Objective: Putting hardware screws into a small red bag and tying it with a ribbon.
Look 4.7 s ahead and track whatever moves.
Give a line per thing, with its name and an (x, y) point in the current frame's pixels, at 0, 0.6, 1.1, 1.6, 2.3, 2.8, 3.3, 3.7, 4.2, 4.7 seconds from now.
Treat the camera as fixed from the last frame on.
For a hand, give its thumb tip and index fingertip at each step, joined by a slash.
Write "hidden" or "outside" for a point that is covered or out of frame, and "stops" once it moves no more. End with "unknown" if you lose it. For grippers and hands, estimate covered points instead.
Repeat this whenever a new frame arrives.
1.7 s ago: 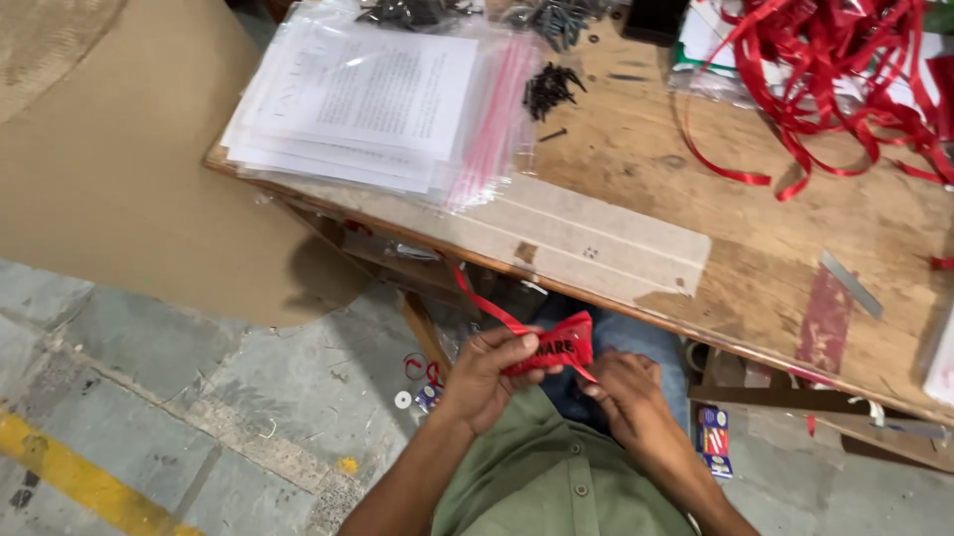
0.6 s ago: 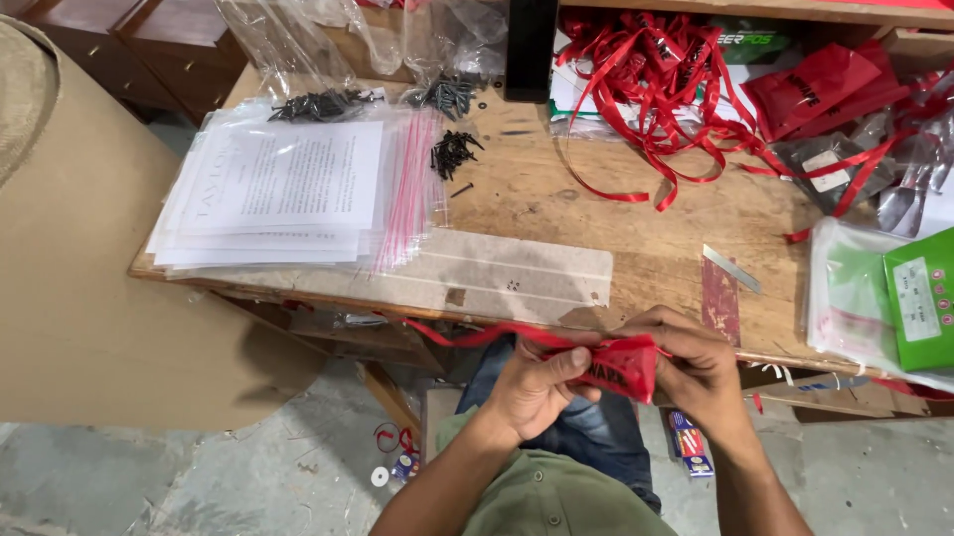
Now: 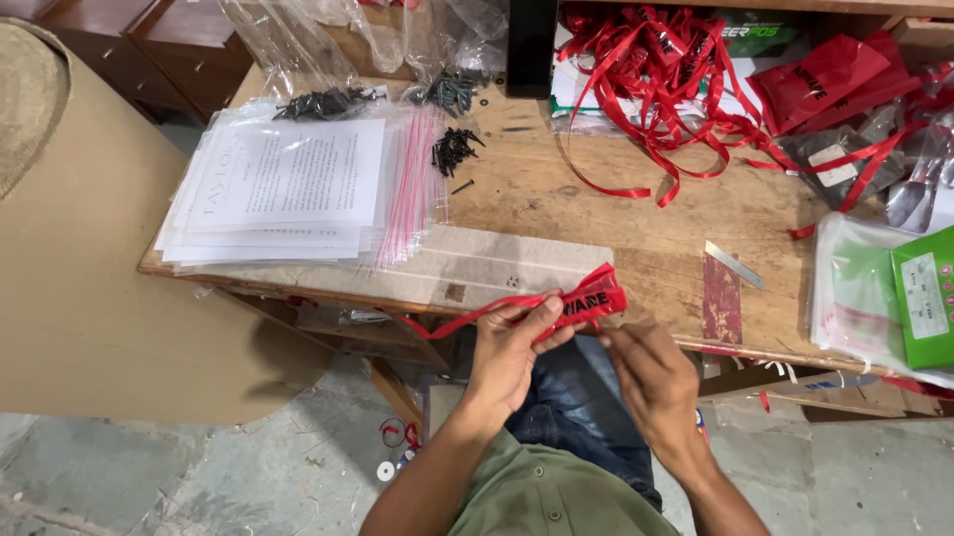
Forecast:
small red hardware bag: (581, 305) (557, 293) (561, 299) (557, 308) (545, 288) (551, 282) (543, 283) (547, 288) (536, 271) (539, 273)
red satin ribbon: (495, 307) (475, 292) (473, 286) (471, 291) (468, 289) (473, 282) (467, 282) (474, 272) (477, 288) (471, 286)
left hand: (552, 304)/(560, 295) (537, 287)/(546, 286) (544, 288)/(547, 287) (529, 305)/(536, 295) (527, 278)/(528, 283) (537, 270)/(531, 283) (537, 271)/(535, 271) (539, 267)/(538, 264) (536, 279)/(537, 269) (536, 284)/(531, 271)
right hand: (610, 344)/(608, 324) (625, 360)/(611, 338) (578, 369)/(563, 351) (560, 281)/(550, 278) (560, 317)/(554, 315) (557, 325)/(547, 304) (560, 297)/(543, 273) (569, 288)/(550, 266) (552, 272)/(553, 264) (560, 263)/(559, 260)

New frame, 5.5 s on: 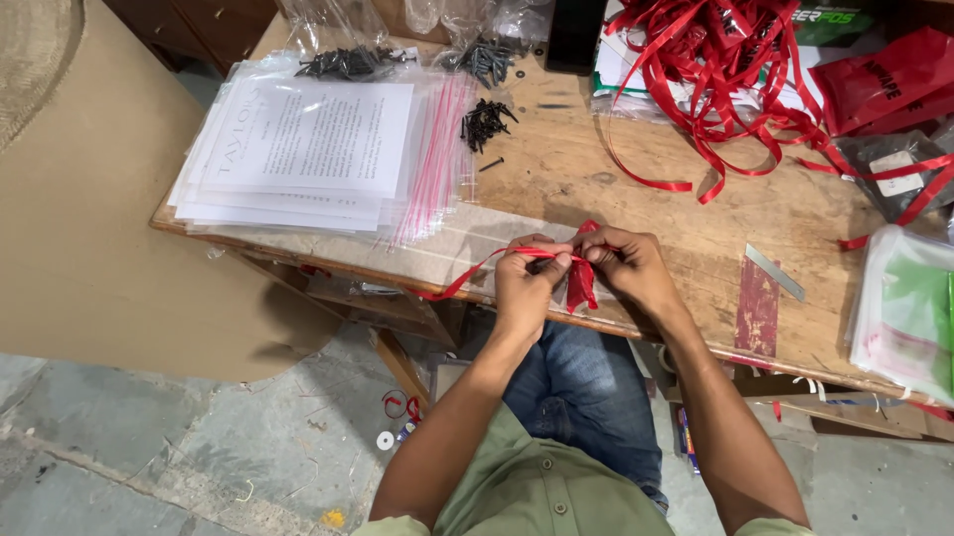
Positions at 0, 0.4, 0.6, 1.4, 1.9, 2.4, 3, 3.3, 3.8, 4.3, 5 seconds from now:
small red hardware bag: (581, 268) (587, 268) (590, 274) (584, 282) (597, 285) (591, 294) (590, 281) (583, 279) (576, 282) (569, 278) (560, 284)
red satin ribbon: (498, 253) (474, 276) (472, 299) (540, 294) (538, 305) (452, 309) (456, 309) (457, 312) (454, 314) (458, 316) (449, 298)
left hand: (569, 257)/(569, 249) (568, 274)/(577, 241) (569, 266)/(590, 233) (573, 261)/(568, 270) (580, 270)/(587, 276) (584, 284)/(580, 287) (588, 282)/(584, 273) (580, 284)/(572, 273) (566, 293)/(559, 276) (563, 276)/(559, 263) (556, 267)/(564, 276)
right hand: (587, 250)/(579, 247) (604, 263)/(589, 248) (614, 270)/(593, 252) (594, 266)/(587, 253) (599, 262)/(589, 249) (591, 258)/(589, 254) (597, 264)/(585, 249) (589, 284)/(573, 259) (574, 269)/(568, 258) (571, 262)/(565, 252) (573, 289)/(574, 262)

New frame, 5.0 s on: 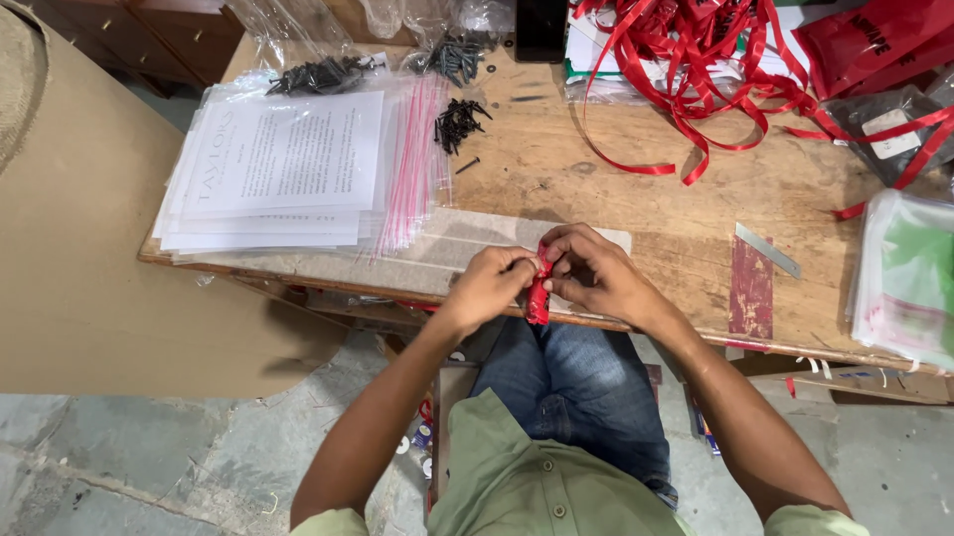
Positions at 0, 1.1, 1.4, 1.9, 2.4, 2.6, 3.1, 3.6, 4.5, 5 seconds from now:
small red hardware bag: (540, 283) (545, 269) (546, 269) (549, 268) (548, 273) (557, 268) (559, 272) (549, 266) (551, 274) (555, 285)
red satin ribbon: (429, 307) (504, 299) (507, 298) (509, 299) (434, 313) (431, 315) (430, 317) (494, 298) (507, 306) (435, 312)
right hand: (551, 287)/(550, 260) (550, 280)/(551, 257) (560, 267)/(560, 248) (559, 262)/(561, 259) (562, 265)/(563, 262) (573, 265)/(575, 251) (584, 271)/(588, 257) (565, 259)/(562, 258) (552, 254)/(550, 254) (565, 256)/(551, 245)

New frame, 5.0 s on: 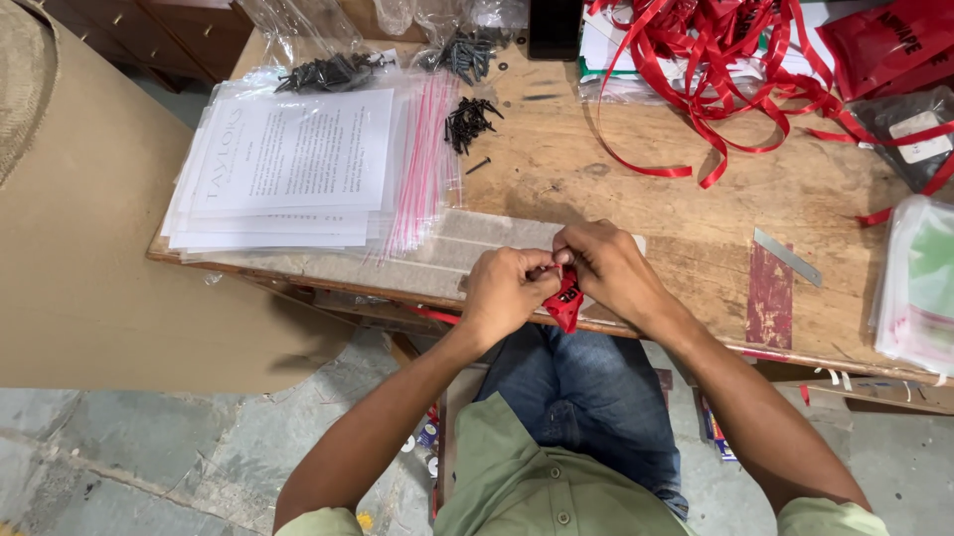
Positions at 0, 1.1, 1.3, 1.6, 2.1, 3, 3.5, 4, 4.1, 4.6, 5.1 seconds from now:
small red hardware bag: (565, 290) (560, 278) (565, 280) (560, 281) (563, 283) (572, 284) (565, 278) (548, 72) (544, 97) (562, 109) (562, 109)
red satin ribbon: (443, 316) (447, 310) (516, 312) (518, 314) (524, 318) (447, 321) (452, 321) (506, 209) (498, 219) (535, 235) (550, 256)
left hand: (557, 274)/(557, 261) (556, 266)/(565, 272) (555, 272)/(563, 277) (556, 274)/(564, 276) (560, 280)/(568, 282) (558, 286)/(558, 288) (559, 276)/(563, 279) (468, 307)/(465, 294) (461, 312)/(458, 300) (529, 310)/(529, 298) (533, 355)/(527, 334)
right hand: (576, 261)/(562, 249) (579, 285)/(574, 262) (580, 285)/(572, 265) (576, 288)/(572, 266) (577, 287)/(580, 272) (596, 282)/(587, 275) (554, 306)/(563, 259) (564, 107)/(554, 86) (555, 123)/(543, 103) (775, 314)/(796, 267) (768, 321)/(816, 271)

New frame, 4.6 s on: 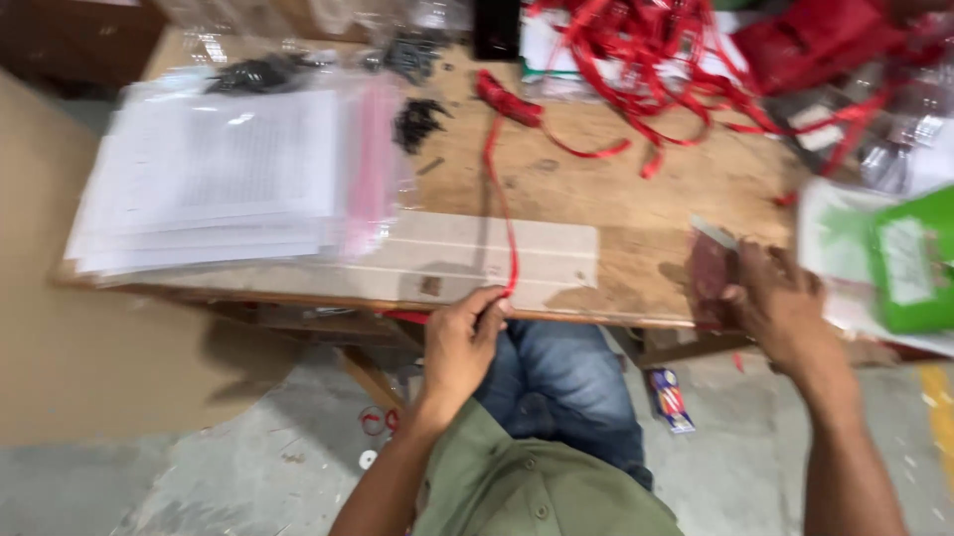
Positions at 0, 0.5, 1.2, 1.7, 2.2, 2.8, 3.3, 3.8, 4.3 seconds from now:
red satin ribbon: (508, 226) (506, 244) (528, 246) (506, 254) (527, 263) (509, 246) (512, 241) (517, 240) (497, 223)
silver cutter blade: (718, 235) (739, 244) (667, 305) (479, 342) (511, 353) (527, 357) (527, 352) (540, 351) (553, 367)
left hand: (505, 301)/(505, 290) (511, 346)/(504, 326) (540, 347)/(539, 332) (485, 380)/(464, 361) (508, 371)/(530, 340) (520, 353)/(520, 337) (515, 339)/(518, 335) (516, 343)/(532, 339) (494, 333)/(502, 315)
right hand: (727, 293)/(744, 248) (723, 299)/(761, 251) (681, 334)/(688, 321) (514, 353)/(500, 345) (535, 365)/(524, 362) (538, 367)/(531, 361) (539, 367)/(530, 370) (562, 372)/(553, 382) (567, 376)/(570, 389)

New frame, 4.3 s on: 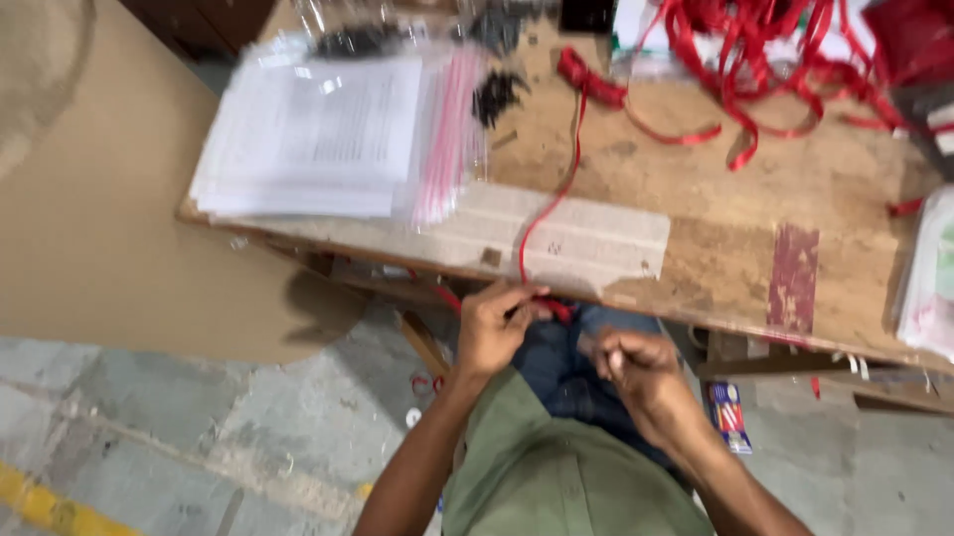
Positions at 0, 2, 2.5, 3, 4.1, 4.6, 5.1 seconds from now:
red satin ribbon: (552, 201) (635, 127) (635, 127) (635, 127) hidden hidden hidden
silver cutter blade: (590, 345) (665, 239) stops
small red hardware bag: outside outside outside outside (878, 248) (778, 180) (705, 140)
tangled pile of red ribbons: (753, 48) (753, 48) (753, 48) (753, 48) (737, 42) (731, 21) (731, 21)
right hand: (603, 356)/(605, 369) outside outside outside (903, 246)/(909, 259) (795, 139)/(814, 143) (689, 123)/(698, 86)

